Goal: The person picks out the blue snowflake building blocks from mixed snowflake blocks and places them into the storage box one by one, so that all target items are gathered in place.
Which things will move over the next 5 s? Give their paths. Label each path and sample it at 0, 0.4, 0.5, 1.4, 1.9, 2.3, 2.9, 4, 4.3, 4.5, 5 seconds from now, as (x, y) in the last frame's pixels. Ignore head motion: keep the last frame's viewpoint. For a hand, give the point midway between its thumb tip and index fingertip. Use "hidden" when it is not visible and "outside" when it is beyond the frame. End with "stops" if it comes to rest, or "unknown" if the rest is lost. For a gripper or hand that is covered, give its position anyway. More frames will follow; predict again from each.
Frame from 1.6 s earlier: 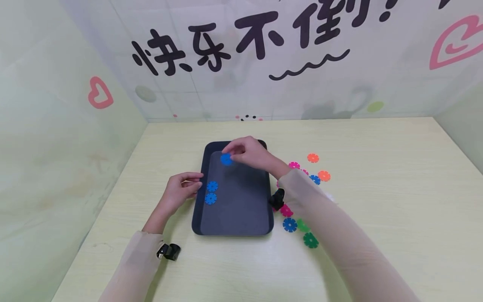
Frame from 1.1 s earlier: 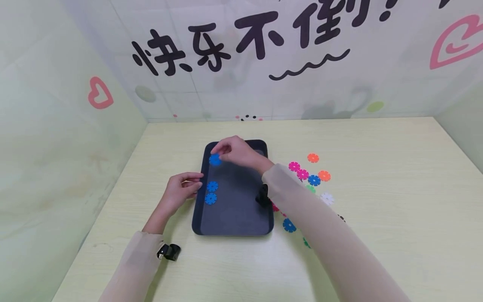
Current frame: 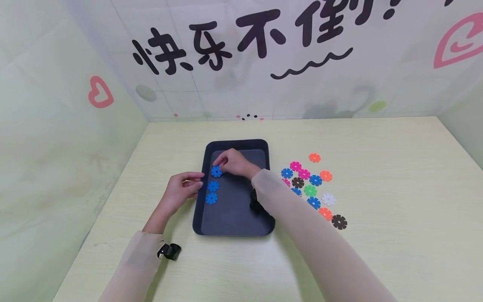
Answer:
right hand: (217, 167) (216, 169) (216, 169) (214, 161) (223, 147) (249, 142) (280, 154) (289, 173) stops

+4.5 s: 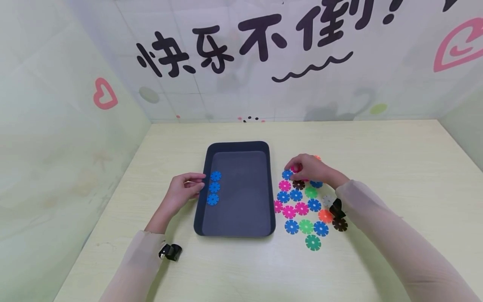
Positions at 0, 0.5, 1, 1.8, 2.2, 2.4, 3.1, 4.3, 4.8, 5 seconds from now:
blue snowflake block: (288, 174) (288, 174) (289, 174) (285, 172) (278, 168) (270, 167) (242, 165) (219, 157) (218, 163) (218, 164)
right hand: (289, 176) (290, 175) (290, 175) (287, 170) (279, 164) (270, 163) (241, 161) (220, 153) (220, 158) (220, 160)

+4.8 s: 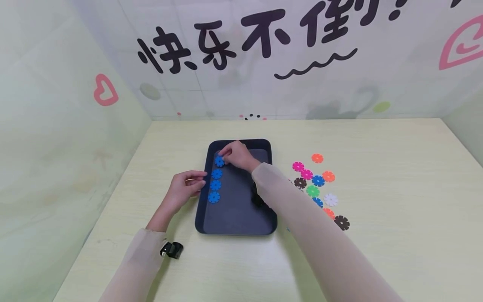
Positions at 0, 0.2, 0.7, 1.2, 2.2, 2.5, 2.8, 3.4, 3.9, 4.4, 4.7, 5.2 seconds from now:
right hand: (222, 156) (221, 158) (220, 158) (219, 157) (233, 144) (255, 148) (278, 153) (312, 165) (325, 172) (322, 181) stops

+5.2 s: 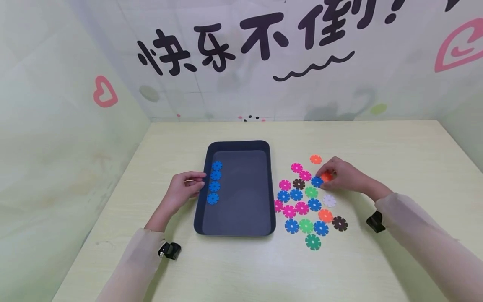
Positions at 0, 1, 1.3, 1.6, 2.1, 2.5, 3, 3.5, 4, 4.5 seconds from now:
blue snowflake block: (318, 181) (316, 181) (314, 181) (310, 177) (284, 174) (253, 169) (228, 152) (217, 152) stops
right hand: (321, 183) (318, 183) (317, 181) (314, 177) (285, 173) (254, 167) (228, 147) (219, 148) stops

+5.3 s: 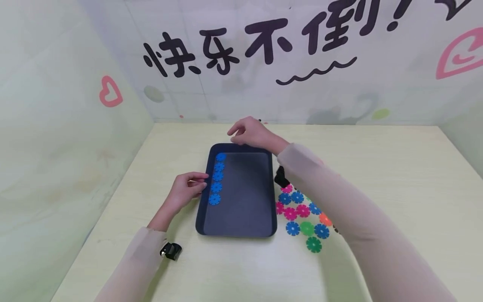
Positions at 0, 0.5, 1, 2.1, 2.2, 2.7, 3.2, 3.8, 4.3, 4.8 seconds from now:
blue snowflake block: (314, 209) (314, 209) (314, 209) (315, 207) (315, 207) (316, 207) (315, 207) (307, 201) (270, 201) (239, 201)
right hand: (230, 137) (273, 159) (309, 188) (318, 211) (318, 211) (319, 210) (319, 210) (307, 201) (270, 199) (237, 198)

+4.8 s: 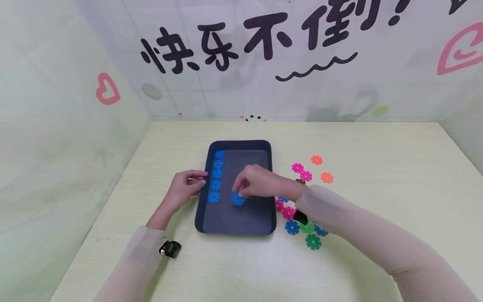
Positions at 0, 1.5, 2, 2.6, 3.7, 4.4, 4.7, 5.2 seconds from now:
right hand: (236, 196) (228, 192) (232, 188) (288, 203) (323, 231) stops

